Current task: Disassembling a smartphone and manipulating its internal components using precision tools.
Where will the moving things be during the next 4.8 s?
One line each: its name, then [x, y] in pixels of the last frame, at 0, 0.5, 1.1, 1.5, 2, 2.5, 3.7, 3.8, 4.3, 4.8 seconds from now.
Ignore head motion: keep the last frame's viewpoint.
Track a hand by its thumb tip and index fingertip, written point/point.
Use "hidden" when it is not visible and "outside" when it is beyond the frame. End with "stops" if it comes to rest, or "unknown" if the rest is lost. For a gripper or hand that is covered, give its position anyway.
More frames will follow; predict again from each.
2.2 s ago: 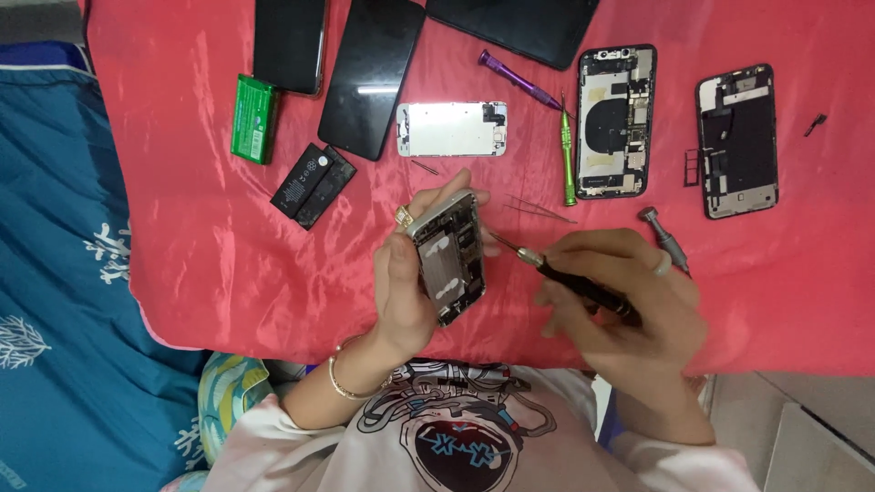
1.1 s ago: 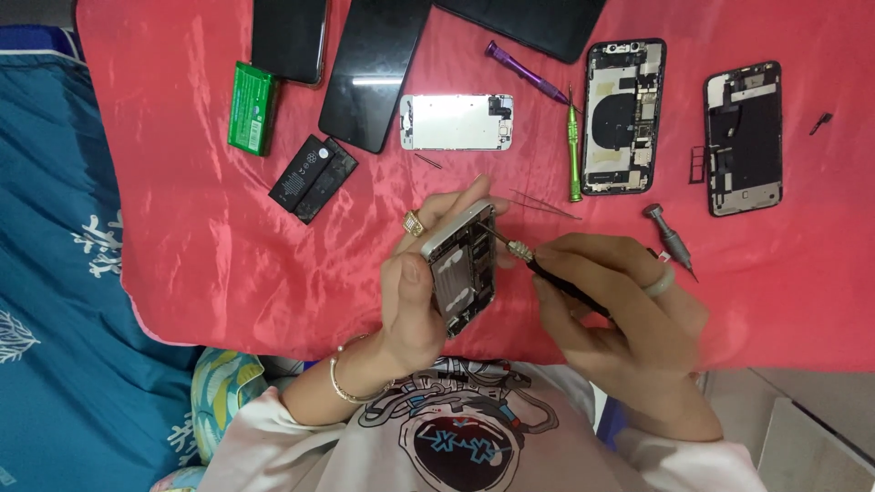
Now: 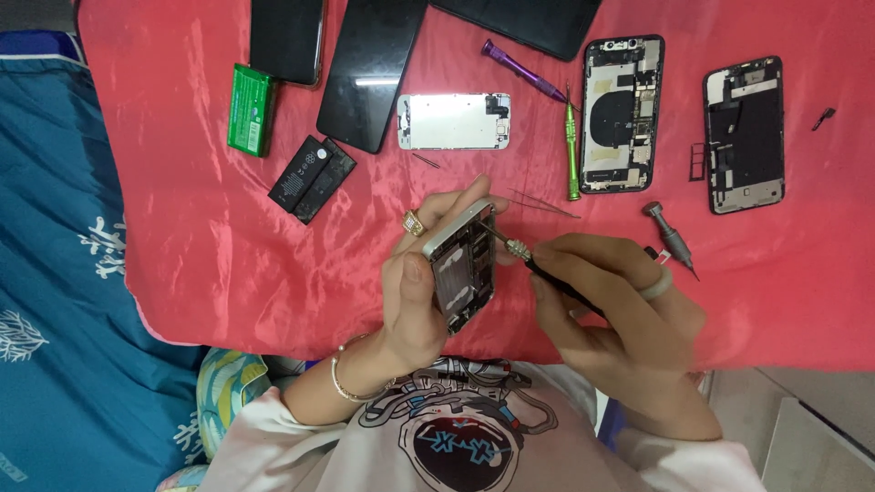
opened silver phone chassis: [461, 268] [461, 268] [462, 269] [464, 269] [465, 271] [464, 270] [431, 242] [434, 240] [470, 252] [477, 227]
black precision screwdriver: [547, 273] [546, 274] [546, 275] [545, 277] [549, 279] [546, 281] [518, 272] stops
metal tweezers: [544, 205] [544, 205] [544, 205] [544, 205] [544, 205] [544, 205] [523, 200] [526, 199] [548, 189] [605, 162]
left hand: [416, 261]/[488, 190] [414, 263]/[486, 187] [412, 263]/[480, 189] [415, 263]/[485, 193] [415, 263]/[485, 189] [416, 260]/[482, 187] [371, 179]/[442, 164] [371, 172]/[448, 157] [354, 133]/[516, 88] [336, 125]/[544, 64]
right hand: [541, 273]/[543, 260] [539, 271]/[541, 258] [539, 273]/[541, 260] [540, 274]/[539, 261] [545, 275]/[542, 261] [539, 272]/[539, 261] [528, 217]/[538, 200] [529, 209]/[536, 195] [713, 187]/[721, 167] [632, 147]/[642, 146]

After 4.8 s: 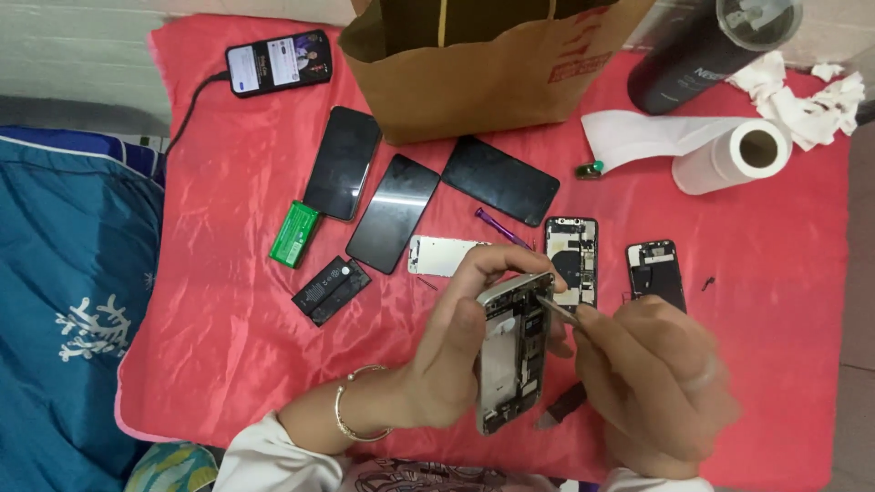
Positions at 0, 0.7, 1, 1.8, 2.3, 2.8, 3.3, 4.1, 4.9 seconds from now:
opened silver phone chassis: [514, 351] [502, 331] [504, 327] [515, 327] stops
metal tweezers: [569, 317] [605, 282] [598, 296] [559, 290] [557, 289] [556, 288] [556, 289] [557, 292] [559, 298]
left hand: [469, 307]/[540, 272] [459, 257]/[531, 250] [458, 255]/[532, 245] [480, 280]/[536, 256] [482, 290]/[534, 256] [481, 296]/[535, 255] [482, 296]/[536, 255] [477, 296]/[534, 255] [476, 301]/[534, 259]
right hand: [583, 311]/[587, 313] [599, 281]/[614, 278] [591, 292]/[608, 286] [571, 292]/[573, 296] [571, 292]/[569, 292] [579, 293]/[572, 293] [574, 291]/[574, 291] [577, 293]/[575, 293] [571, 301]/[580, 303]

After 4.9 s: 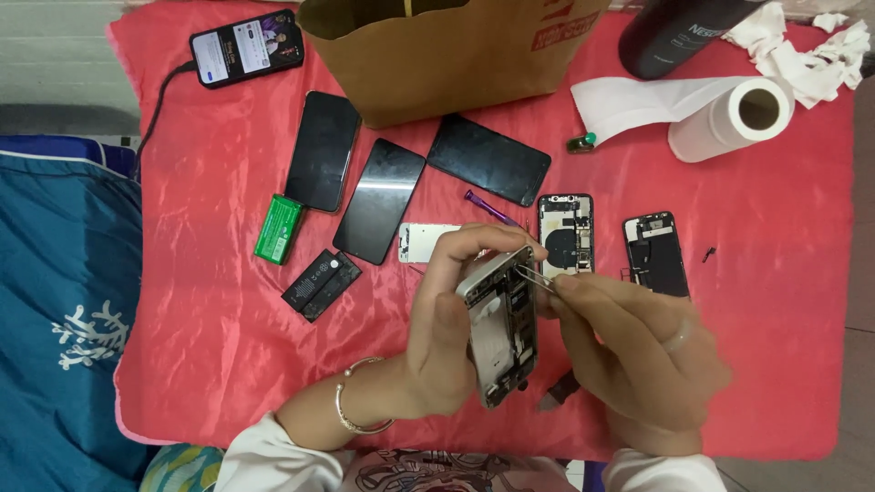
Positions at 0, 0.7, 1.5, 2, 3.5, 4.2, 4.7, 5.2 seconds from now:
opened silver phone chassis: [500, 327] [513, 308] [538, 303] [539, 301] [455, 322] [455, 321] [456, 311] [396, 254]
metal tweezers: [547, 284] [569, 294] [593, 300] [591, 298] [648, 251] hidden hidden hidden
left hand: [449, 298]/[515, 246] [460, 316]/[511, 245] [516, 338]/[547, 257] [521, 338]/[544, 257] [468, 263]/[467, 258] [472, 288]/[471, 273] [471, 268]/[469, 254] [399, 207]/[389, 184]
right hand: [559, 287]/[568, 289] [550, 287]/[561, 268] [570, 288]/[583, 277] [572, 290]/[578, 279] [625, 234]/[633, 230] [497, 312]/[496, 311] [477, 311]/[486, 310] [475, 314]/[469, 306]

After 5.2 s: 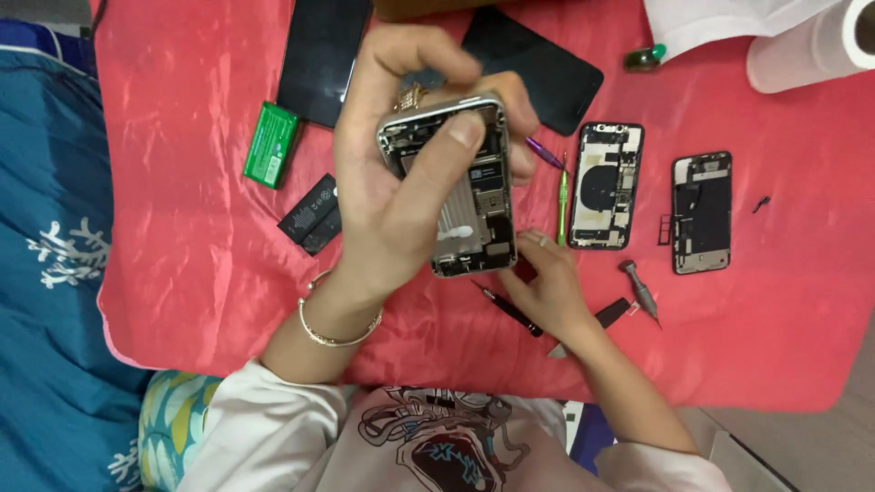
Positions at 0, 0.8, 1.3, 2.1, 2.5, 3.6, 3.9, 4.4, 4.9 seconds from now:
opened silver phone chassis: [458, 191] [449, 171] [487, 211] [498, 205] [498, 200] [528, 253] [507, 223] [456, 156] [449, 206]
metal tweezers: hidden hidden hidden [569, 165] hidden hidden [659, 195] [517, 270] [537, 251]
left hand: [475, 118]/[453, 81] [477, 112]/[467, 72] [528, 140]/[514, 96] [520, 115]/[522, 97] [519, 111]/[539, 60] [454, 151]/[582, 138] [402, 127]/[546, 108] [331, 56]/[451, 24] [498, 192]/[501, 197]
right hand: [501, 260]/[495, 250] [505, 269]/[518, 267] [524, 277]/[523, 242] [522, 194]/[551, 230] [526, 188]/[539, 225] [554, 240]/[548, 258] [686, 195]/[651, 202] [532, 277]/[530, 261] [548, 263]/[550, 252]

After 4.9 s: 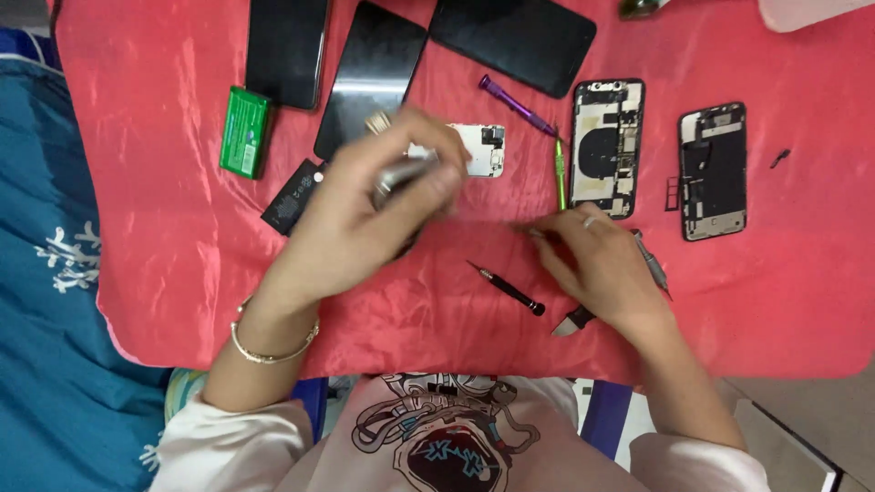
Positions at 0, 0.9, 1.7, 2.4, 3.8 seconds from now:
opened silver phone chassis: [403, 191] [349, 286] [327, 303] [417, 267] [602, 259]
metal tweezers: [526, 230] [481, 274] [476, 167] [565, 225] [598, 216]
left hand: [457, 172]/[461, 177] [386, 279]/[394, 287] [369, 279]/[381, 290] [340, 169]/[457, 146] [518, 180]/[649, 149]
right hand: [539, 242]/[541, 231] [479, 268]/[480, 251] [461, 179]/[454, 162] [561, 228]/[537, 199] [632, 234]/[627, 212]

